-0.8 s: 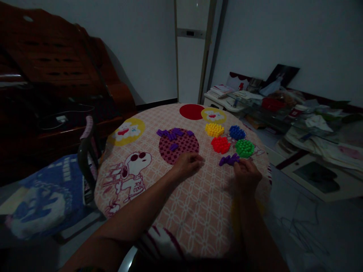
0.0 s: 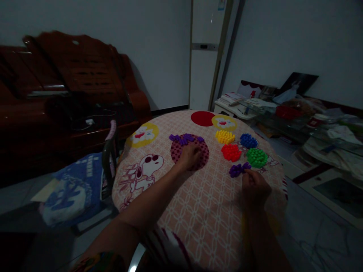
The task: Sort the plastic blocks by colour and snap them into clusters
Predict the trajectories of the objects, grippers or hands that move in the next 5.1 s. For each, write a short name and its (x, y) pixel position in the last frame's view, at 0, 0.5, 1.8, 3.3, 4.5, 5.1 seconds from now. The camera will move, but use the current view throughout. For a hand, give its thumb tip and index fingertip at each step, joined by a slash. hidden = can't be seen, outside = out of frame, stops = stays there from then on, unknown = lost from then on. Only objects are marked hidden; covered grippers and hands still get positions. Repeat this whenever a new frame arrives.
flat purple block piece: (189, 138) (190, 135) (209, 165) (217, 168) (215, 169) (215, 170)
left hand: (199, 153)/(201, 151) (191, 138)/(189, 133) (214, 156)/(206, 166) (216, 174)/(217, 164) (212, 174)/(216, 166) (220, 165)/(222, 166)
right hand: (246, 174)/(243, 171) (239, 177)/(235, 173) (214, 185)/(213, 190) (247, 175)/(246, 177) (249, 169)/(249, 167) (251, 172)/(245, 172)

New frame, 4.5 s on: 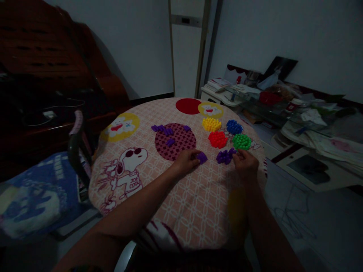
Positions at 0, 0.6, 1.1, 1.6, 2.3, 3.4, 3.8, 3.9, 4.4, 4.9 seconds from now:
long purple block piece: (231, 153) (231, 159) (197, 190) (192, 200) (192, 212) (193, 205) (196, 199) (202, 196) (204, 182) (204, 179)
left hand: (200, 163)/(203, 154) (206, 153)/(208, 153) (199, 173)/(210, 182) (192, 182)/(198, 198) (193, 182)/(201, 200) (204, 197)/(191, 216) (190, 183)/(194, 204) (195, 183)/(196, 203) (202, 176)/(201, 194) (202, 175)/(199, 191)
right hand: (234, 155)/(234, 152) (235, 157)/(230, 158) (195, 189)/(188, 189) unknown

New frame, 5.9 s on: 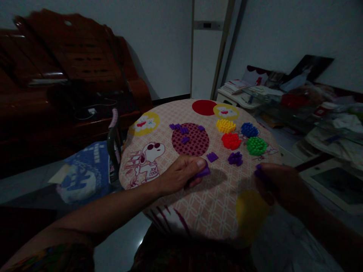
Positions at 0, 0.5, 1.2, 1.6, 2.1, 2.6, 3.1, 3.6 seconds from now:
long purple block piece: (202, 172) (211, 156) (209, 149) (210, 151) (213, 153) (214, 154) (244, 155) hidden
left hand: (208, 164)/(197, 185) (215, 160)/(210, 165) (213, 153)/(211, 146) (214, 155)/(213, 149) (215, 158)/(213, 149) (216, 157)/(213, 151) (215, 156)/(216, 150) (213, 154)/(212, 150)
right hand: (256, 165)/(264, 193) (226, 177)/(227, 183) (252, 158)/(252, 157) (245, 153)/(244, 152) (250, 153)/(247, 152) (212, 161)/(216, 150) (249, 159)/(246, 153) (246, 158)/(245, 159)

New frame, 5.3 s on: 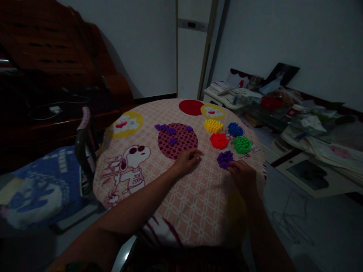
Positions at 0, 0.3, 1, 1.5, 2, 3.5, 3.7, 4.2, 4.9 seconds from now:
stepped purple block piece: (161, 128) (161, 128) (164, 128) (179, 137) (206, 155) (208, 153) (210, 156) (209, 165) hidden
left hand: (201, 159)/(204, 156) (201, 160)/(204, 157) (169, 127)/(168, 125) (181, 142)/(181, 136) (206, 151)/(206, 149) (208, 155)/(211, 147) (210, 157)/(211, 147) (212, 164)/(216, 153) (208, 156)/(210, 151)
right hand: (229, 167)/(227, 167) (229, 165)/(226, 164) (217, 168)/(214, 171) (202, 166)/(200, 170) (209, 159)/(209, 151) (232, 157)/(227, 155) (216, 159)/(213, 153) (207, 168)/(207, 170) (240, 170)/(235, 167)

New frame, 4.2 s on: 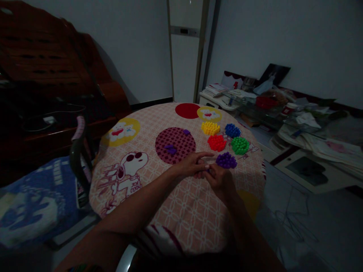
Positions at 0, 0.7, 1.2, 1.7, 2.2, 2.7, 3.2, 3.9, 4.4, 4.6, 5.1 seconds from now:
small purple block: (172, 151) (172, 151) (172, 151) (172, 151) (172, 151) (172, 151) (172, 151) (172, 153) (199, 163) (205, 174) (222, 177)
small purple block: (168, 147) (168, 147) (168, 147) (171, 147) (184, 146) (203, 170) (228, 171) hidden hidden hidden hidden
left hand: (211, 167)/(214, 156) (206, 159)/(208, 154) (196, 151)/(197, 148) (174, 148)/(172, 147) (187, 143)/(188, 144) (213, 165)/(208, 170) (204, 153)/(200, 158) (175, 150)/(173, 151) (201, 164)/(204, 162) (207, 174)/(205, 168) (210, 165)/(208, 160)
right hand: (206, 171)/(206, 173) (240, 171)/(235, 168) (238, 169)/(236, 165) (227, 171)/(225, 169) (218, 174)/(215, 172) (207, 172)/(204, 172) (229, 173)/(226, 171) (227, 173)/(225, 171) (217, 174)/(215, 174) (211, 175)/(209, 172) (223, 179)/(223, 173)

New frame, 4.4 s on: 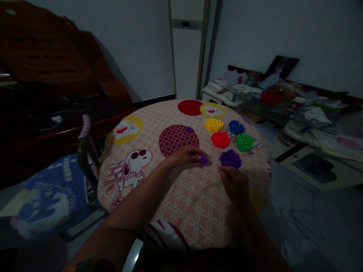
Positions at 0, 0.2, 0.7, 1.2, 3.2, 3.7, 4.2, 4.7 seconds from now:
small purple block: (203, 160) (209, 172) (225, 174) (238, 168) hidden hidden hidden hidden
small purple block: (189, 129) (189, 129) (189, 129) (189, 129) (197, 140) (198, 139) (214, 148) (230, 169)
left hand: (205, 161)/(207, 159) (211, 171)/(209, 165) (213, 162)/(212, 158) (208, 153)/(206, 149) (200, 142)/(196, 133) (199, 143)/(200, 135) (215, 154)/(217, 146) (231, 178)/(233, 164)
right hand: (221, 171)/(218, 171) (215, 172)/(213, 169) (227, 177)/(227, 170) (239, 172)/(240, 168) (196, 207)/(196, 211) (200, 205)/(200, 211) (231, 175)/(228, 177) (231, 173)/(229, 173)

